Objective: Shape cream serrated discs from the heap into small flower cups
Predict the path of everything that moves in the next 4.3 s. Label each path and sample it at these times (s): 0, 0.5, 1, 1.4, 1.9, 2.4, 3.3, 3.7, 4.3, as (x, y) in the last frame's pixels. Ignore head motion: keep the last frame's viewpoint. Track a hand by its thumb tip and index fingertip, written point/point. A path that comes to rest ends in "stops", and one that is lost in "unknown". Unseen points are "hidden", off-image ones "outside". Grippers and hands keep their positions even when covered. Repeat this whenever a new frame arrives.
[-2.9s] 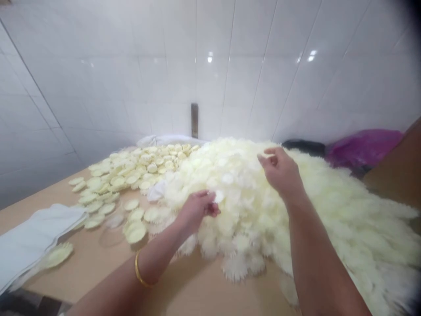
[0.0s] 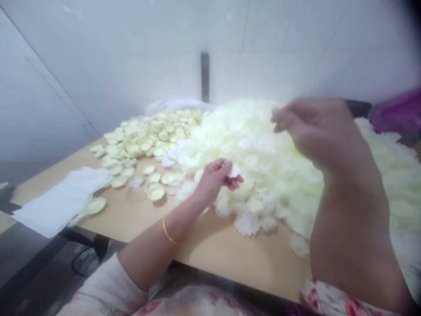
thin stack of white serrated discs: (234, 170) (236, 166) (246, 142) (245, 139) (246, 138) (239, 140) (246, 137) (243, 140) (252, 138)
left hand: (234, 159)/(233, 169) (238, 154)/(235, 168) (249, 125)/(243, 145) (242, 124)/(248, 143) (248, 133)/(243, 147) (244, 134)/(240, 148) (249, 134)/(243, 148) (251, 136)/(237, 149) (250, 135)/(238, 148)
right hand: (276, 110)/(274, 128) (270, 113)/(267, 128) (262, 112)/(259, 129) (251, 127)/(250, 139) (277, 119)/(277, 131) (263, 122)/(260, 128) (284, 117)/(286, 124) (264, 122)/(261, 129) (277, 114)/(278, 128)

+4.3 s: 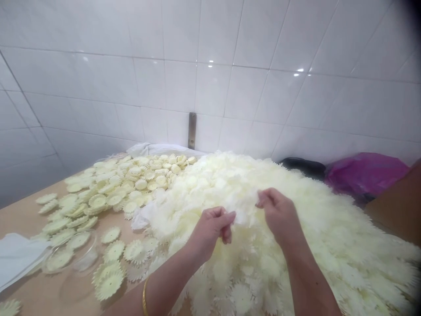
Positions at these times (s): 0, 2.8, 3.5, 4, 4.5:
small stack of cream serrated discs: hidden (162, 255) (239, 209) (237, 215) (227, 215)
left hand: (235, 213)/(224, 225) (159, 253)/(154, 265) (238, 202)/(237, 215) (237, 205)/(242, 211) (230, 207)/(237, 210)

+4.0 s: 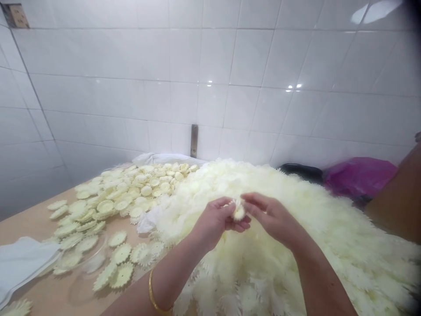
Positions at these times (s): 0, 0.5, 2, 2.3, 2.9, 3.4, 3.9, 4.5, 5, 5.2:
small stack of cream serrated discs: (239, 211) (230, 211) (235, 202) (237, 200) (231, 206) (233, 204) (227, 204) (234, 210) (239, 200) (240, 203)
left hand: (239, 201)/(243, 208) (232, 203)/(238, 207) (233, 199)/(230, 207) (233, 197)/(230, 202) (231, 199)/(232, 208) (232, 204)/(233, 213) (226, 200)/(230, 203) (235, 207)/(236, 216) (246, 198)/(246, 202) (245, 200)/(243, 207)
right hand: (243, 203)/(237, 205) (239, 203)/(232, 211) (238, 196)/(233, 192) (241, 193)/(243, 205) (238, 201)/(232, 201) (238, 201)/(234, 212) (235, 212)/(226, 217) (237, 206)/(232, 216) (242, 197)/(241, 201) (247, 193)/(244, 194)

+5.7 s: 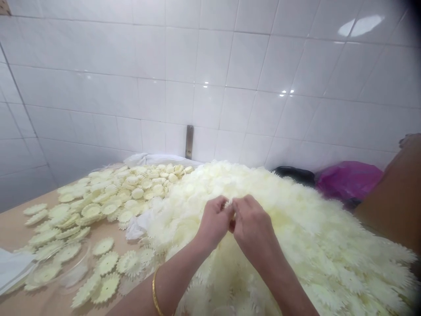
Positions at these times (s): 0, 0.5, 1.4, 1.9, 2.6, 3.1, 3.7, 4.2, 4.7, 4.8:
small stack of cream serrated discs: (230, 206) (232, 200) (229, 206) (235, 209) (242, 204) (242, 208) (241, 206) (241, 207) (248, 209) (249, 212)
left hand: (238, 204)/(233, 213) (234, 196)/(234, 200) (232, 196)/(233, 199) (243, 208)/(238, 217) (238, 208)/(233, 221) (243, 204)/(240, 211) (240, 204)/(239, 212) (243, 209)/(243, 203) (250, 219)/(251, 213) (251, 219)/(249, 218)
right hand: (238, 212)/(230, 217) (237, 200)/(234, 199) (239, 206)/(230, 208) (251, 198)/(244, 199) (248, 198)/(251, 213) (242, 202)/(242, 212) (245, 190)/(246, 211) (247, 191)/(252, 213) (249, 188)/(255, 211) (250, 188)/(253, 210)

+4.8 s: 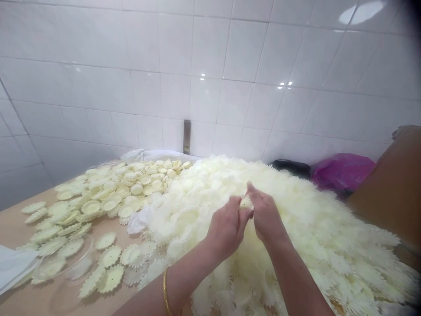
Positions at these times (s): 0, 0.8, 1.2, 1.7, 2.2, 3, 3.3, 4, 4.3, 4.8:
small stack of cream serrated discs: (246, 204) (254, 241) outside outside (261, 301) (235, 283) (242, 284) (246, 301) (239, 295) (229, 266)
left hand: (248, 210)/(246, 210) (251, 230)/(251, 268) outside outside (260, 302)/(249, 297) (241, 288)/(243, 289) (244, 287)/(243, 291) (243, 303)/(250, 308) (237, 285)/(233, 297) (228, 257)/(221, 265)
right hand: (247, 181)/(251, 202) (252, 245)/(236, 226) outside outside (270, 311)/outside (247, 296)/(238, 284) (252, 295)/(249, 273) (255, 315)/(250, 305) (252, 303)/(243, 304) (238, 282)/(231, 278)

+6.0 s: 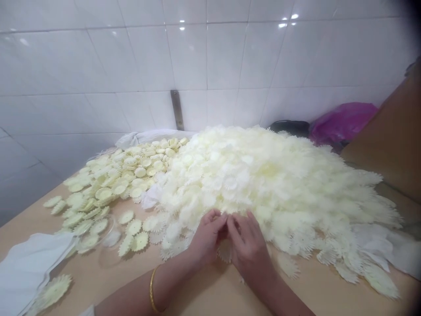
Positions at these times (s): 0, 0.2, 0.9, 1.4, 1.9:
small stack of cream serrated discs: (228, 219) (229, 223) (237, 232) (232, 210) (235, 222)
left hand: (229, 214)/(222, 220) (229, 214)/(226, 221) (238, 222)/(237, 228) (238, 213)/(237, 214) (240, 222)/(232, 232)
right hand: (237, 235)/(225, 220) (241, 235)/(227, 225) (237, 236)/(230, 223) (238, 206)/(240, 219) (243, 218)/(243, 232)

